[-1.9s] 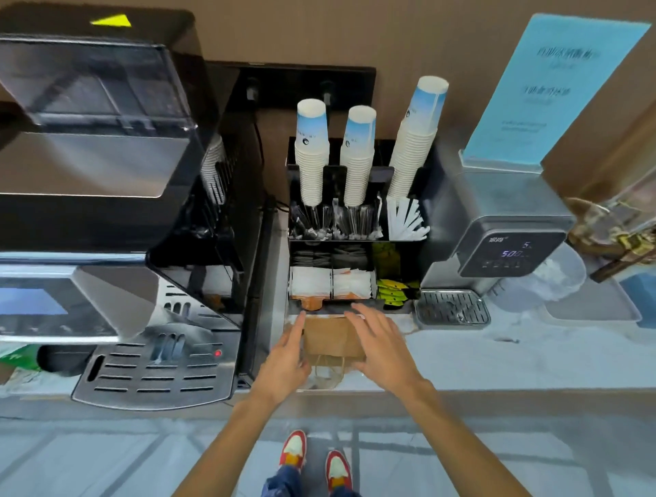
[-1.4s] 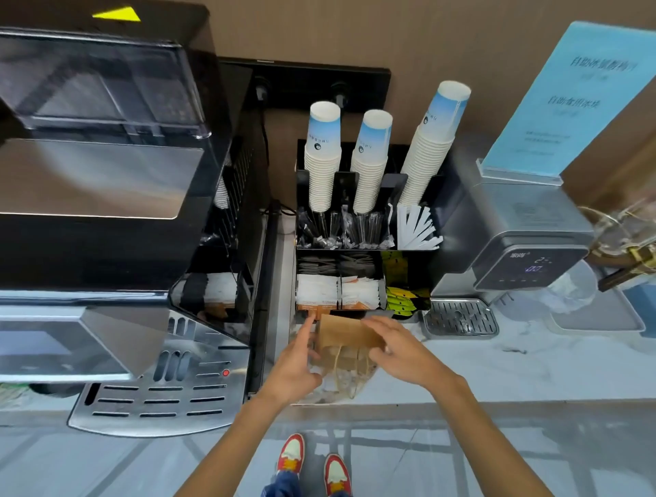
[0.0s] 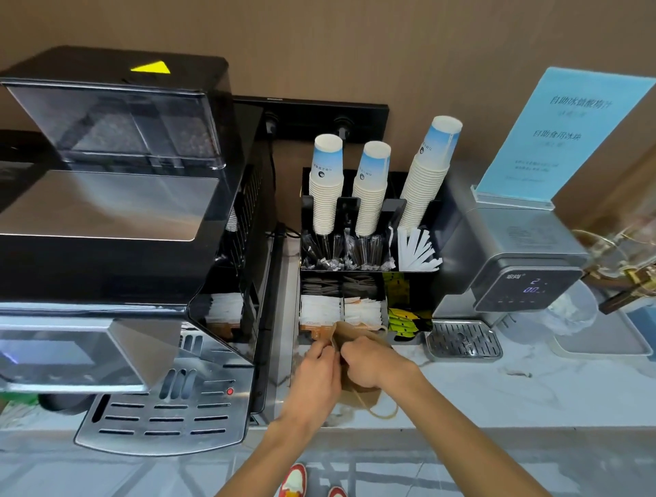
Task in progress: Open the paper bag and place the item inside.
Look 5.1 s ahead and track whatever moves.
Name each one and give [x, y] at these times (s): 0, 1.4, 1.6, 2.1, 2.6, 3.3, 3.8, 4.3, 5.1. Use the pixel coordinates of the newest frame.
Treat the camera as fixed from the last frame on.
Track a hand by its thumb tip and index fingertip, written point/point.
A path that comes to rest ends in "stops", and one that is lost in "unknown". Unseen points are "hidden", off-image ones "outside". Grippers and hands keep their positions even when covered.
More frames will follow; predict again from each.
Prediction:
brown paper bag: [356, 367] [381, 364] [385, 367] [386, 368] [387, 372] [386, 367] [386, 358] stops
blue and white paper cup: hidden [366, 380] [366, 380] [358, 380] hidden hidden [366, 370] [365, 371] [366, 365]
left hand: [332, 352]/[336, 358] [332, 372]/[346, 347] [335, 370]/[348, 349] [331, 359]/[343, 342] [331, 357]/[341, 344] [331, 352]/[341, 341] [337, 346]/[343, 335] [339, 346]/[346, 331] [340, 347]/[349, 330]
right hand: [354, 362]/[350, 364] [380, 356]/[382, 369] [378, 365]/[378, 364] [368, 370]/[369, 375] [364, 361]/[359, 361] [348, 365]/[345, 355] [352, 357]/[353, 355] [368, 371]/[362, 369] [382, 378]/[377, 371]

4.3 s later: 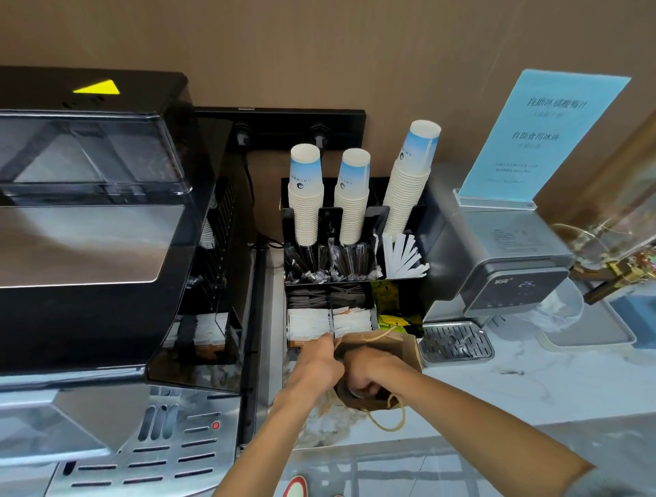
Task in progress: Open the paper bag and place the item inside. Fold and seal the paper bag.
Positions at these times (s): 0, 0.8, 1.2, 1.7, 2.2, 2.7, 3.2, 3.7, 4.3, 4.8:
brown paper bag: [377, 371] [377, 369] [377, 370] [373, 362] [367, 376] [364, 381] [359, 388] [356, 387] [367, 364] [426, 233]
blue and white paper cup: [358, 388] [358, 381] [364, 374] [364, 374] [364, 374] hidden hidden hidden hidden hidden
left hand: [329, 366]/[336, 348] [330, 366]/[338, 346] [340, 362]/[339, 343] [317, 318]/[326, 337] [342, 340]/[346, 348] [351, 378]/[351, 353] [352, 379]/[356, 374] [337, 387]/[332, 401] [346, 342]/[345, 352] [375, 166]/[364, 193]
right hand: [361, 388]/[355, 386] [375, 394]/[370, 385] [379, 357]/[372, 360] [432, 322]/[421, 338] [388, 336]/[389, 348] [379, 390]/[372, 356] [358, 385]/[360, 379] [373, 385]/[370, 368] [388, 340]/[416, 356] [477, 168]/[479, 208]

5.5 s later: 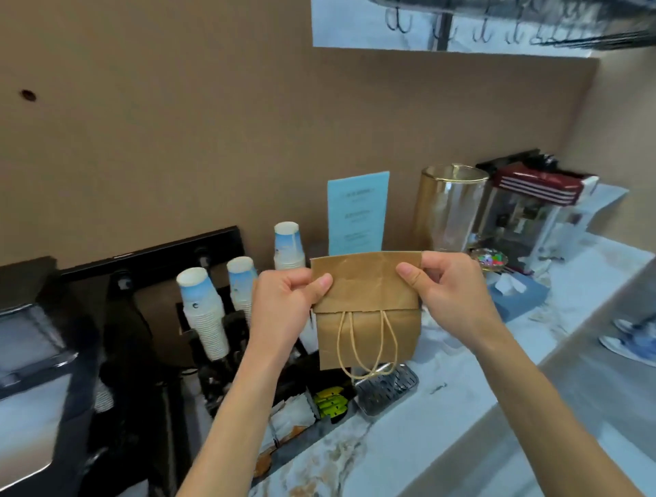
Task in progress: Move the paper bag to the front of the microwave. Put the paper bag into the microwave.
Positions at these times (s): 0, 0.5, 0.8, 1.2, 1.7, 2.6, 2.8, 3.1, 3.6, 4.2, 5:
brown paper bag: [367, 310] [544, 315] [637, 323] outside [643, 245] outside outside outside [641, 223] [631, 236] [635, 242]
left hand: [330, 273]/[319, 295] [498, 279]/[478, 306] [584, 289]/[549, 311] [628, 271]/[600, 290] [604, 233]/[592, 244] [646, 212]/[655, 217] [655, 208]/[646, 220] [643, 215]/outside [623, 227]/[619, 235] [616, 241]/[619, 243] [617, 243]/[613, 246]
right hand: [400, 264]/[389, 268] [574, 277]/[573, 288] [655, 286]/[649, 292] outside outside outside outside outside [638, 216]/[648, 217] [627, 232]/[632, 233] [627, 234]/[623, 241]

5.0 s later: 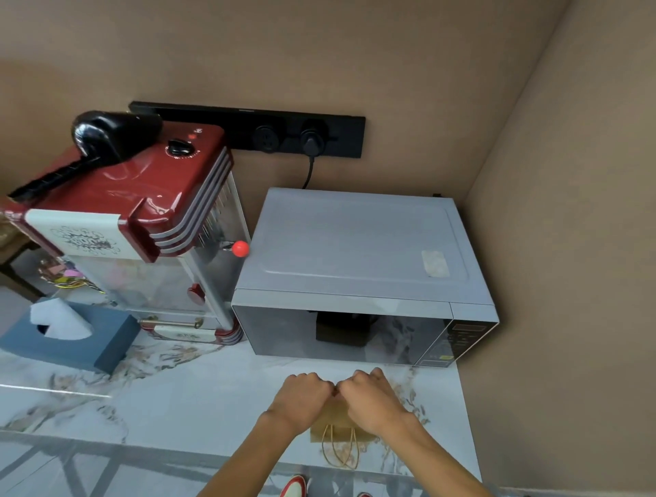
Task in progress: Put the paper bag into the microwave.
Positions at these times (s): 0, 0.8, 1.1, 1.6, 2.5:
left hand: [313, 389]/[322, 388] [325, 386]/[324, 389] [322, 383]/[325, 385] [310, 386]/[325, 379] [300, 414]/[327, 387]
right hand: [360, 391]/[345, 396] [373, 388]/[359, 387] [366, 393]/[367, 384] [391, 393]/[373, 381] [373, 381]/[365, 368]

